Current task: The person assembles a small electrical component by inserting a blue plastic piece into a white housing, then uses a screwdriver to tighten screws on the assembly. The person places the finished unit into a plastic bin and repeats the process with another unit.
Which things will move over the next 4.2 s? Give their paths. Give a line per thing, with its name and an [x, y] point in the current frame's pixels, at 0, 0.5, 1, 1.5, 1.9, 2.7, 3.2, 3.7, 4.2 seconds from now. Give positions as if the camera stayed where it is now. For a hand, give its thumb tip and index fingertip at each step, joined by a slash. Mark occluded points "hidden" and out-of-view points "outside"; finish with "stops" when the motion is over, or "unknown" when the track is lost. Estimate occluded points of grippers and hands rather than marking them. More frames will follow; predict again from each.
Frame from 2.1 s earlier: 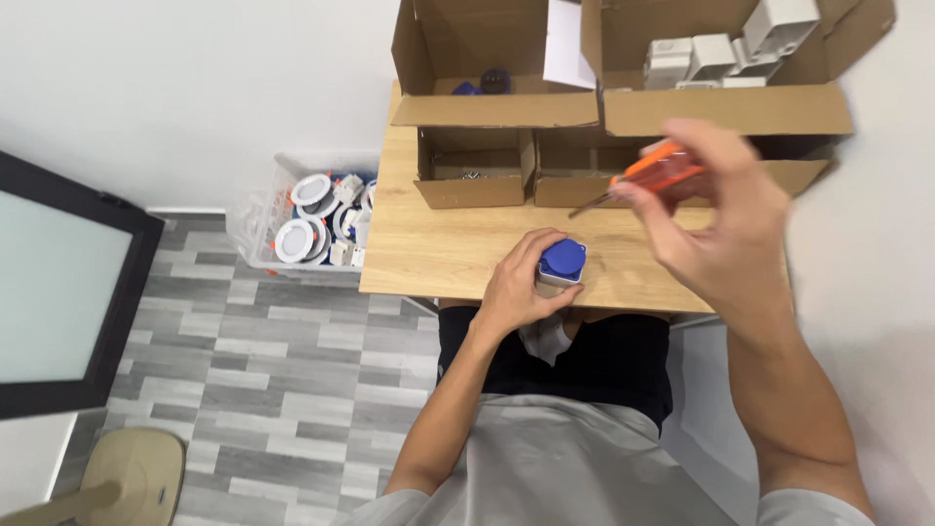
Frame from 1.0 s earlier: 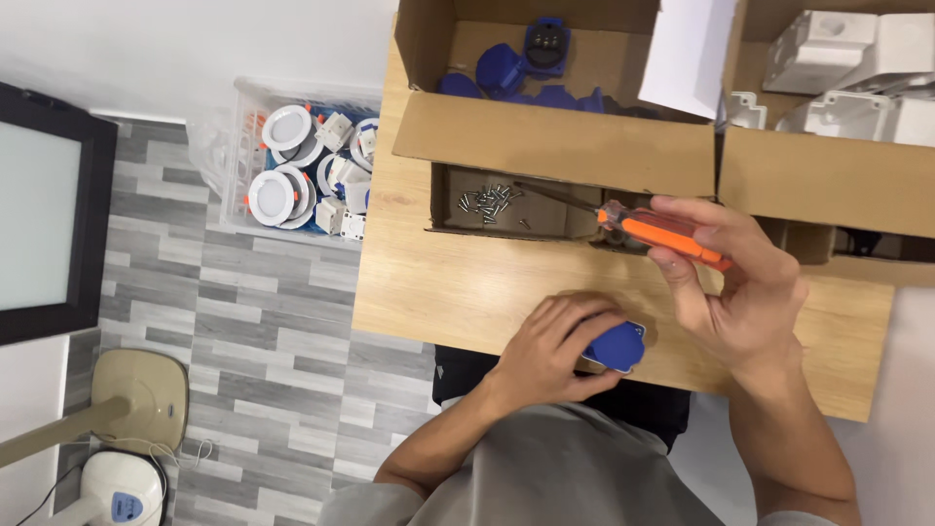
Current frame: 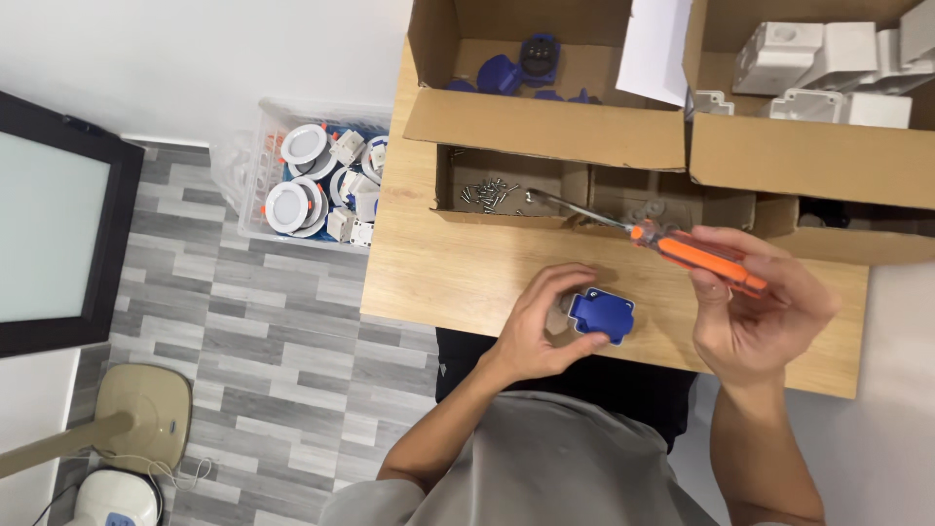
orange-handled screwdriver: [657, 238] [679, 248] [760, 309] [747, 339] [751, 343] [803, 386] [802, 374] [774, 366] [730, 361]
small metal screw: [529, 196] [540, 185] [565, 251] [562, 295] [570, 308] [608, 364] [622, 341] [625, 335] [624, 328]
left hand: [606, 338]/[591, 278] [579, 316]/[573, 273] [555, 294]/[555, 257] [569, 303]/[565, 291] [574, 318]/[566, 309] [615, 359]/[623, 307] [591, 344]/[626, 297] stops
right hand: [703, 271]/[752, 267] [730, 282]/[793, 286] [859, 337]/[905, 336] [844, 369]/[885, 358] [858, 377]/[886, 353] [912, 407]/[880, 371] [914, 412]/[872, 353] [844, 401]/[809, 326] [824, 347]/[707, 341]

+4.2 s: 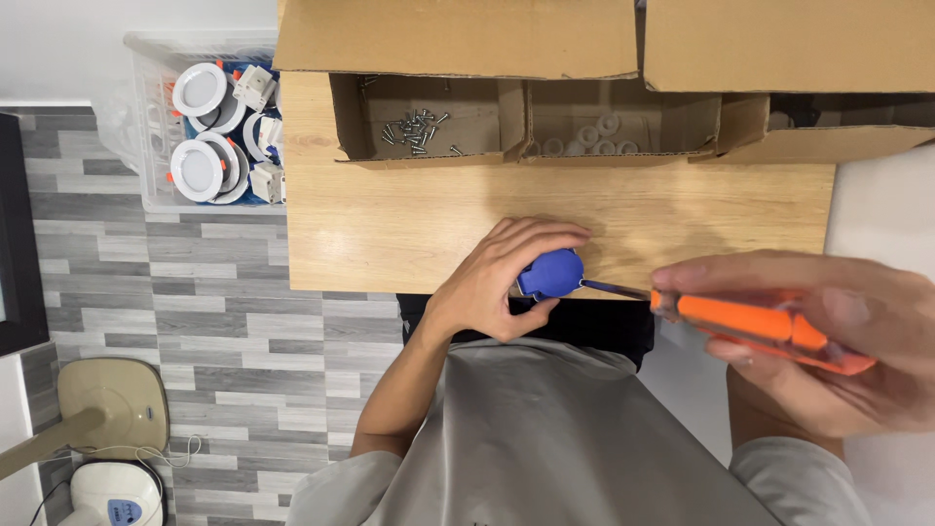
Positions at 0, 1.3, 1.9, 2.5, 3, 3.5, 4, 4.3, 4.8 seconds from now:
orange-handled screwdriver: [701, 311] [716, 341] [710, 345] [704, 333] [706, 340] [700, 344] [700, 336] [700, 336] [690, 343]
right hand: [815, 294]/[675, 286] [702, 402]/[728, 338] [819, 395]/[706, 313] [731, 386]/[721, 322] [737, 374]/[741, 377] [766, 357]/[694, 337] [658, 407]/[770, 330] [755, 368]/[668, 298] [756, 376]/[687, 323]

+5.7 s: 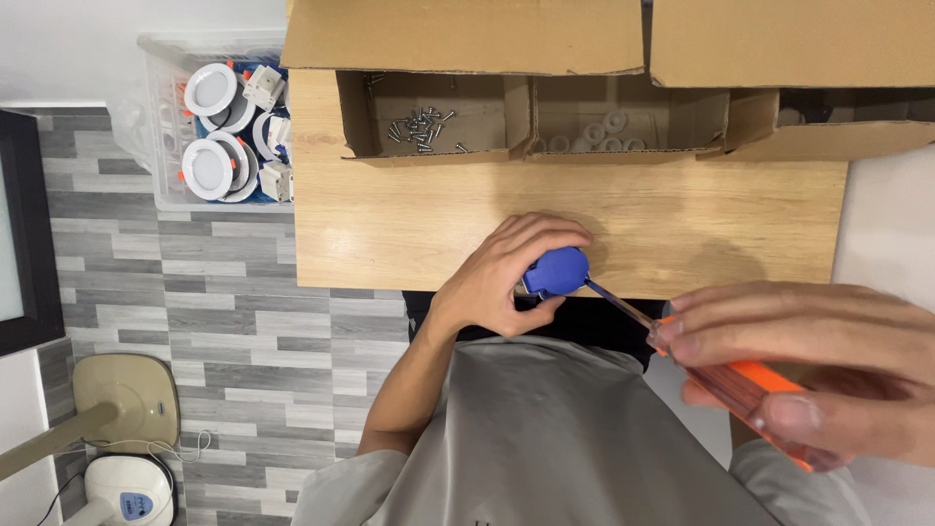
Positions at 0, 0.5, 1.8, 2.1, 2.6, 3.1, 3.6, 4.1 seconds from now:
orange-handled screwdriver: [707, 374] [701, 333] [701, 344] [693, 324] [698, 345] [691, 335] [705, 380] [694, 335]
right hand: [772, 408]/[680, 348] [759, 389]/[687, 301] [761, 350]/[678, 312] [655, 354]/[734, 331] [756, 345]/[655, 313] [742, 376]/[683, 317] [752, 416]/[662, 369] [746, 396]/[716, 349]

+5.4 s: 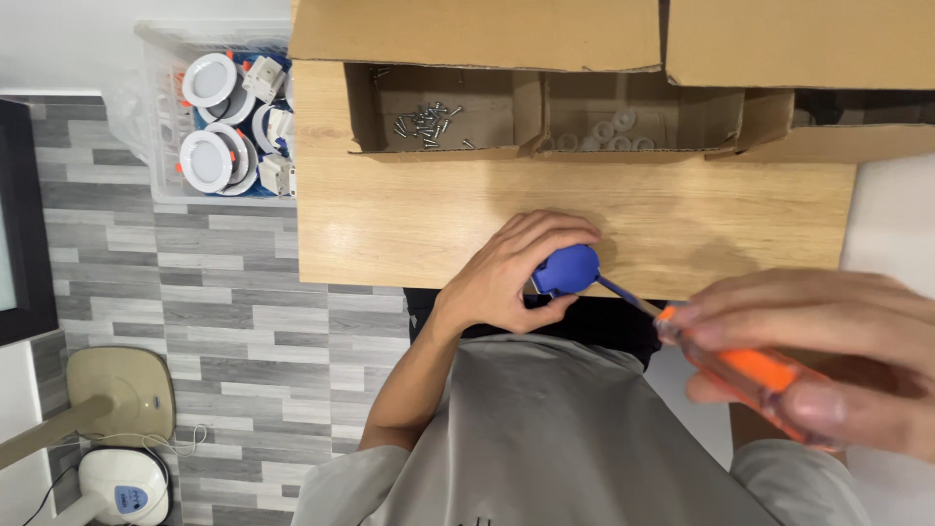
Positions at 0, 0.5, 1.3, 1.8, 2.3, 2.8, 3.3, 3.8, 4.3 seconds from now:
orange-handled screwdriver: [710, 355] [758, 295] [569, 104] [669, 167] [677, 235] [676, 255] [679, 265] [680, 271] [712, 298]
blue-lidded socket in white housing: [567, 270] [575, 263] [575, 239] stops
small metal screw: hidden hidden hidden [458, 122] [481, 226] [494, 257] [499, 262] [498, 269] [515, 290]
left hand: [575, 295]/[593, 241] [594, 301]/[590, 228] [601, 300]/[573, 187] [504, 235]/[507, 193] [479, 235]/[484, 204] [499, 265]/[495, 253] [501, 271]/[494, 264] [503, 273]/[492, 274] [524, 295]/[512, 301]
right hand: [779, 396]/[690, 338] [756, 330]/[814, 333] [560, 122]/[622, 106] [722, 181]/[831, 180] [742, 246]/[818, 231] [742, 263]/[809, 247] [743, 277]/[810, 259] [743, 286]/[810, 264] [772, 313]/[850, 300]

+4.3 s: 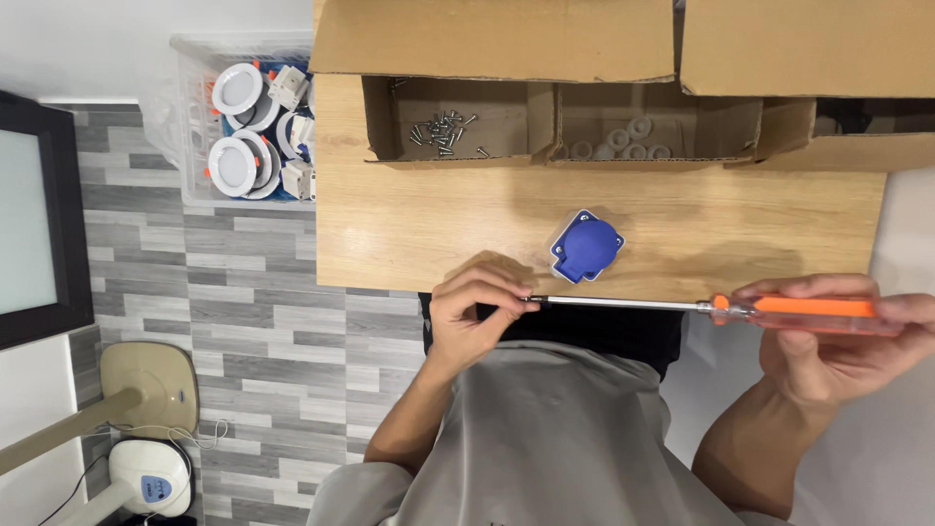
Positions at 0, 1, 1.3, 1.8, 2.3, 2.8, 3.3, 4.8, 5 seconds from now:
orange-handled screwdriver: [728, 310] [766, 330] [790, 310] [798, 284] [756, 303] [739, 309] [728, 321] [730, 327] [710, 335]
blue-lidded socket in white housing: [586, 247] [582, 252] [580, 254] [573, 268] stops
small metal screw: [526, 298] [569, 332] [595, 308] [610, 272] [608, 278] [607, 282] hidden hidden hidden
left hand: [535, 303]/[523, 310] [567, 303]/[582, 254] [556, 289]/[591, 234] [579, 297]/[595, 246] [589, 304]/[598, 251] stops
right hand: [790, 327]/[872, 316] [851, 344]/[833, 298] [910, 330]/[901, 262] [927, 323]/[922, 241] [806, 336]/[788, 263] [728, 328]/[782, 274] [700, 367]/[787, 325] [820, 347]/[730, 309] [759, 369]/[717, 315]

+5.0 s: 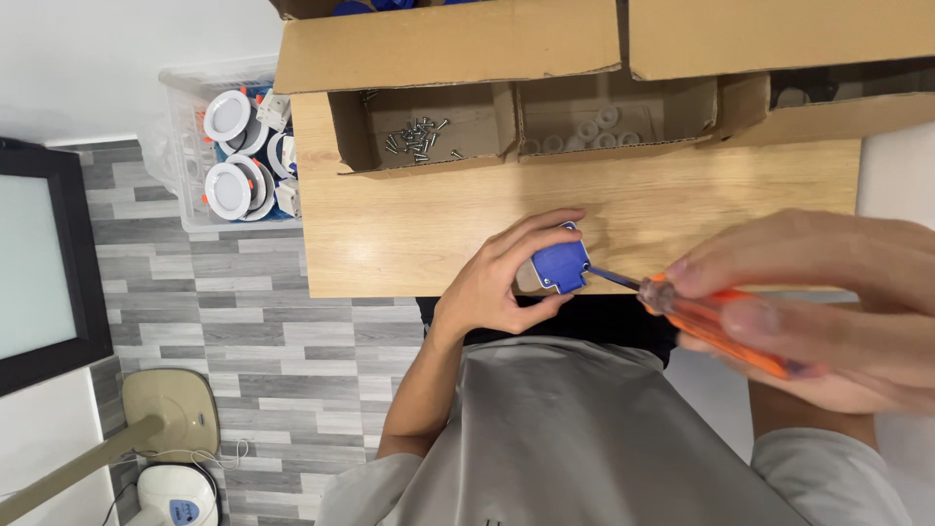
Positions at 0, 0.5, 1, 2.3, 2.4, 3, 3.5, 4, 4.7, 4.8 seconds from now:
orange-handled screwdriver: [684, 308] [662, 296] [688, 312] [682, 316] [663, 316] [680, 357] [675, 330] [688, 345] [671, 297] [663, 304]
right hand: [734, 338]/[688, 287] [610, 313]/[691, 288] [714, 353]/[649, 299] [710, 348]/[662, 311] [685, 345]/[659, 313] [706, 376]/[646, 338] [623, 349]/[695, 356] [722, 368]/[652, 335] [617, 331]/[654, 294] [660, 350]/[647, 317]

